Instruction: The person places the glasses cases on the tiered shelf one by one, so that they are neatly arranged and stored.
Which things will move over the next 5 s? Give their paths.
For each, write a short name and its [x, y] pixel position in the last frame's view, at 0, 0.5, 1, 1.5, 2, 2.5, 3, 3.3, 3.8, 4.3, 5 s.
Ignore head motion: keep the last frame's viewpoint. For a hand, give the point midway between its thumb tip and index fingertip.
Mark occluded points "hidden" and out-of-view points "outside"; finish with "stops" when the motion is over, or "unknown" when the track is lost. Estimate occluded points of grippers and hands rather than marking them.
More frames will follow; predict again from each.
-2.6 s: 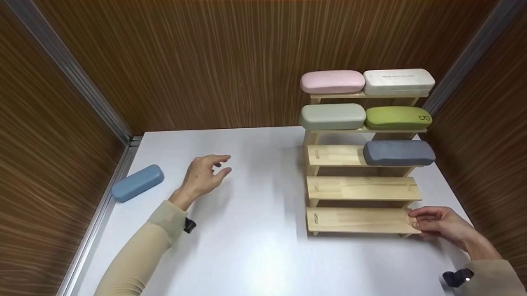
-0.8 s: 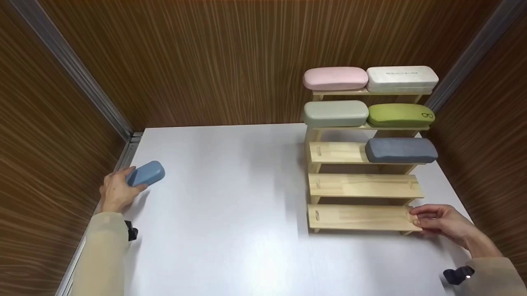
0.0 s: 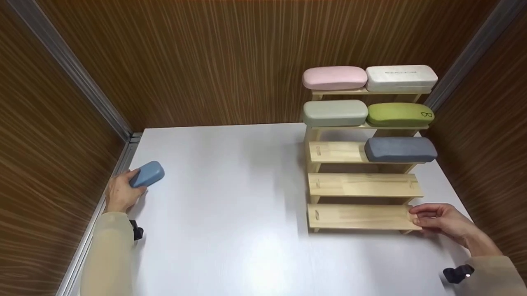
light blue glasses case: [140, 178] [140, 179] [141, 179] [149, 173] [156, 168] [166, 165] [181, 164] [193, 162] [207, 160] [220, 159] [247, 156]
left hand: [146, 177] [143, 179] [144, 179] [150, 173] [158, 168] [169, 165] [184, 164] [195, 163] [208, 161] [223, 160] [248, 157]

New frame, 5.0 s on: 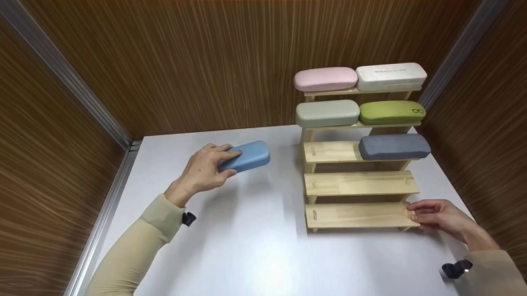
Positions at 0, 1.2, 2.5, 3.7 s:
light blue glasses case: [240, 159] [285, 155] [327, 149] [333, 149]
left hand: [244, 160] [289, 156] [329, 149] [335, 150]

